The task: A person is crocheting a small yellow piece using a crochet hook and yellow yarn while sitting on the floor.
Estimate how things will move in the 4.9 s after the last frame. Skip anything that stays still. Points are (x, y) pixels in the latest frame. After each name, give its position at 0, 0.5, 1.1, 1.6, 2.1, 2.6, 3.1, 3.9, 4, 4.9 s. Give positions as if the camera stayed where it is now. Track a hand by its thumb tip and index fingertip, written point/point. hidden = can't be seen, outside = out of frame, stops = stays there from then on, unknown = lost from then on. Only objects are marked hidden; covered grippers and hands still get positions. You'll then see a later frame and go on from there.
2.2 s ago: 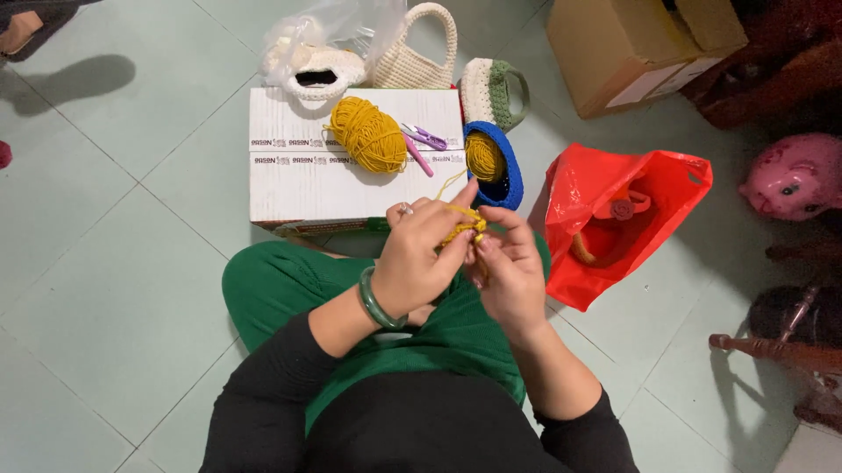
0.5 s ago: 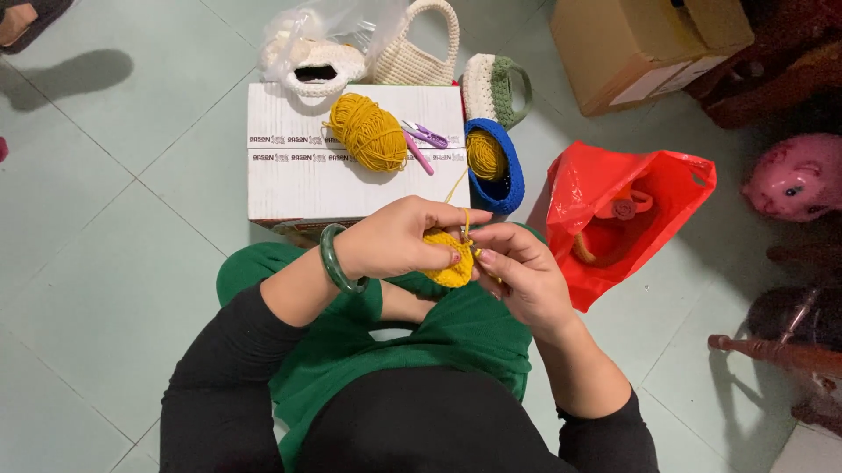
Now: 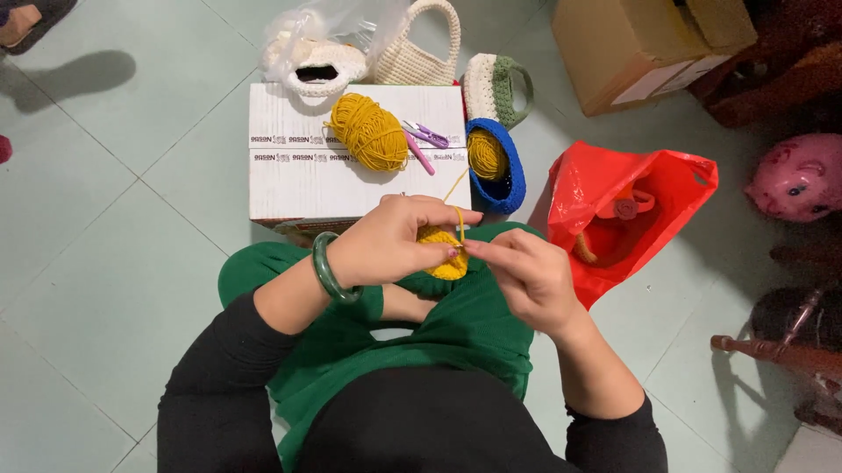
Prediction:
small yellow crochet piece: (445, 254) (442, 240) (446, 237) (448, 236) (453, 230) (450, 233) (447, 254) (448, 239) stops
yellow-handled crochet hook: (471, 247) (493, 245) (496, 238) (497, 242) (497, 244) (496, 246) (495, 248) (496, 240) stops
left hand: (449, 251)/(471, 228) (458, 242)/(465, 217) (469, 233)/(468, 216) (467, 234)/(466, 220) (465, 225)/(467, 216) (469, 236)/(471, 195) (455, 251)/(467, 219) (462, 238)/(466, 208) (463, 237)/(468, 205) (452, 243)/(459, 213)
right hand: (492, 254)/(467, 242) (499, 248)/(464, 228) (500, 245)/(469, 218) (500, 248)/(470, 224) (496, 243)/(467, 219) (488, 238)/(475, 222) (495, 245)/(470, 243) (495, 244)/(472, 224) stops

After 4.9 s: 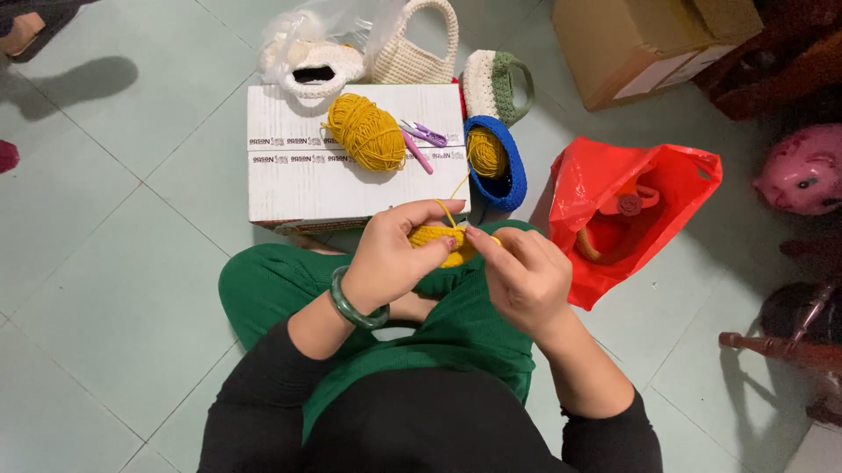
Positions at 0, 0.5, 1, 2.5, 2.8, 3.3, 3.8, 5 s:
small yellow crochet piece: (442, 244) (443, 250) (447, 260) (437, 271) (435, 276) (450, 268) (465, 234) (430, 276)
yellow-handled crochet hook: (492, 240) (486, 243) (480, 246) (491, 264) (489, 268) (470, 256) (483, 255) (476, 265)
left hand: (450, 244)/(456, 213) (460, 258)/(457, 242) (452, 262)/(469, 221) (443, 276)/(476, 246) (442, 281)/(476, 251) (457, 270)/(473, 251) (472, 244)/(481, 227) (439, 279)/(469, 256)
right hand: (495, 240)/(468, 227) (490, 255)/(467, 243) (496, 251)/(465, 236) (496, 267)/(459, 251) (496, 272)/(462, 259) (494, 272)/(466, 255) (489, 250)/(479, 219) (485, 262)/(476, 258)

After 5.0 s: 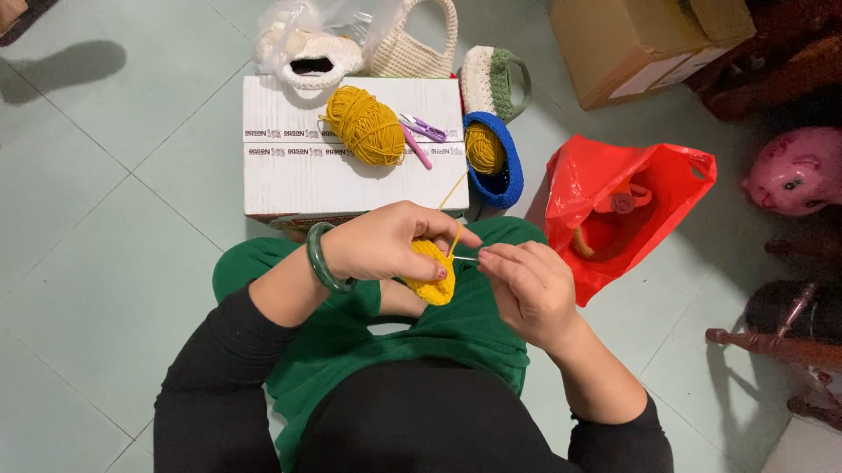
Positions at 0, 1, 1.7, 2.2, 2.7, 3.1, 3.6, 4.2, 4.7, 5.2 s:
small yellow crochet piece: (430, 271) (448, 264) (453, 245) (458, 219) (452, 239) (474, 239) (448, 255) (446, 271) (445, 265) (449, 206)
yellow-handled crochet hook: (476, 260) (464, 251) (490, 254) (487, 252) (484, 250) (481, 249) (483, 242) (484, 263) (462, 258) (467, 253)
left hand: (439, 273)/(470, 251) (447, 261)/(456, 251) (454, 254)/(465, 232) (466, 228)/(470, 205) (472, 246)/(477, 222) (476, 247)/(493, 223) (449, 258)/(467, 202) (448, 271)/(479, 235) (448, 260)/(466, 236) (455, 220)/(472, 198)
right hand: (486, 258)/(477, 253) (482, 261)/(463, 249) (498, 258)/(470, 245) (486, 229)/(478, 216) (495, 254)/(474, 236) (493, 250)/(483, 228) (491, 246)/(486, 237) (495, 266)/(479, 250) (494, 260)/(467, 255) (493, 245)/(465, 218)

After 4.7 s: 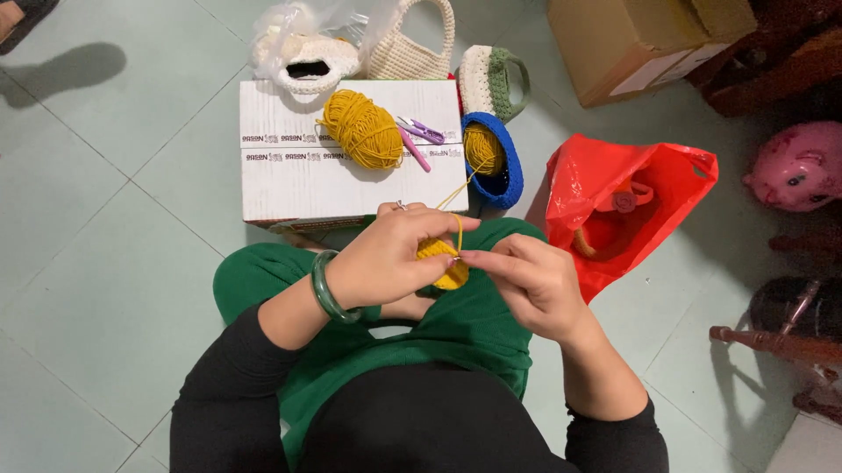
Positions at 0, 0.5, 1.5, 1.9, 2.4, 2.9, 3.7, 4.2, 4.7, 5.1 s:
small yellow crochet piece: (445, 264) (449, 205) (469, 234) (448, 255) (428, 265) (450, 263) (455, 199) (444, 231) (458, 202) (448, 251)
yellow-handled crochet hook: (462, 258) (467, 253) (477, 244) (474, 239) (473, 251) (465, 248) (477, 242) (484, 237) (481, 236) (487, 244)
left hand: (448, 259)/(466, 235) (455, 220)/(472, 197) (472, 242)/(482, 232) (452, 251)/(468, 214) (436, 256)/(467, 230) (448, 260)/(462, 251) (458, 217)/(469, 195) (450, 237)/(460, 215) (466, 236)/(483, 223) (456, 254)/(472, 232)
right hand: (494, 260)/(467, 254) (493, 244)/(465, 217) (487, 247)/(474, 226) (489, 241)/(474, 231) (490, 250)/(473, 244) (487, 256)/(467, 246) (488, 236)/(470, 215) (499, 242)/(475, 232) (491, 244)/(473, 222) (486, 246)/(475, 220)

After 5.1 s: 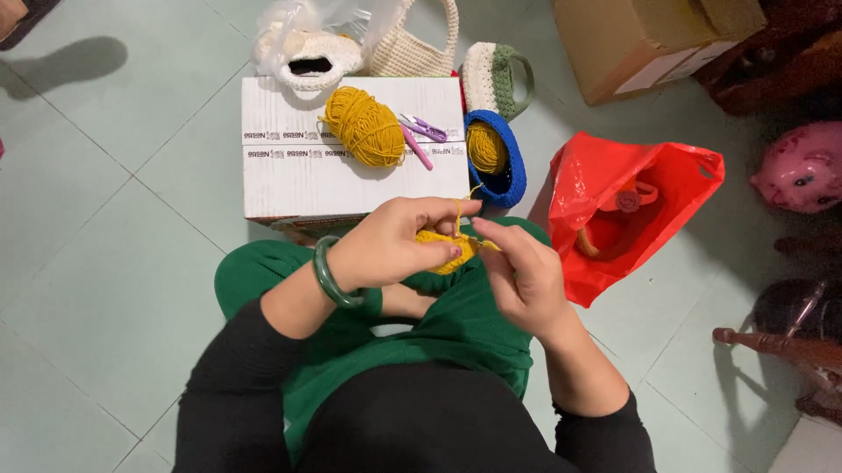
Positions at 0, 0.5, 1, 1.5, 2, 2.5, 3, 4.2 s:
small yellow crochet piece: (447, 251) (433, 263) (448, 267) (440, 251) (459, 215) (465, 211) (457, 233) (447, 268)
yellow-handled crochet hook: (487, 244) (479, 252) (486, 255) (494, 258) (489, 246) (484, 235) (479, 225) (465, 256)
left hand: (455, 254)/(471, 232) (435, 257)/(472, 234) (447, 265)/(482, 244) (448, 263)/(466, 241) (469, 222)/(476, 188) (473, 230)/(483, 219) (473, 239)/(482, 198) (449, 269)/(473, 260)
right hand: (485, 246)/(474, 220) (491, 250)/(480, 247) (486, 264)/(462, 250) (501, 257)/(467, 249) (486, 229)/(476, 210) (499, 249)/(481, 228) (490, 245)/(484, 217) (490, 263)/(467, 251)

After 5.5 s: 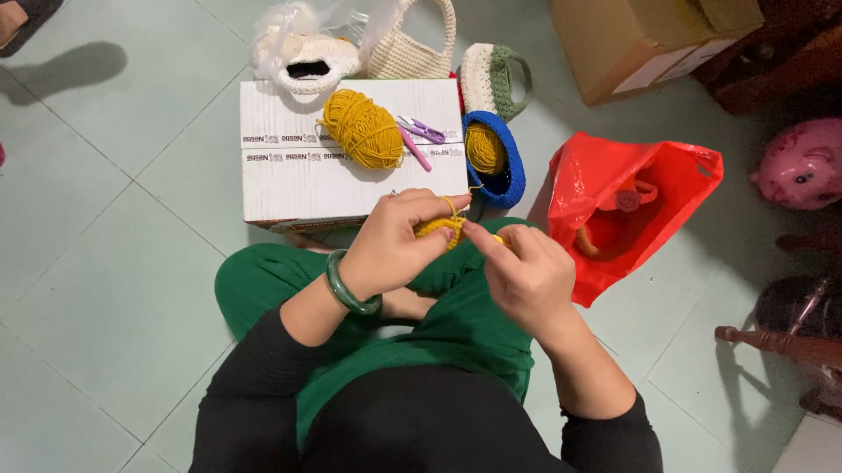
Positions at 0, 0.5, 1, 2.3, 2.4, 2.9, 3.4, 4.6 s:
small yellow crochet piece: (442, 231) (457, 209) (444, 254) (437, 248) (439, 242) (456, 210) (461, 221) (425, 266)
yellow-handled crochet hook: (493, 238) (478, 238) (477, 244) hidden hidden hidden hidden (476, 252)
left hand: (449, 235)/(463, 210) (470, 239)/(477, 233) (453, 257)/(466, 242) (441, 257)/(464, 241) (442, 255)/(461, 237) (464, 219)/(471, 177) (466, 237)/(474, 228) (428, 265)/(475, 227)
right hand: (497, 237)/(466, 221) (489, 243)/(473, 223) (484, 243)/(478, 233) (495, 255)/(463, 245) (495, 255)/(463, 241) (483, 229)/(479, 213) (491, 242)/(469, 224) (492, 249)/(479, 249)

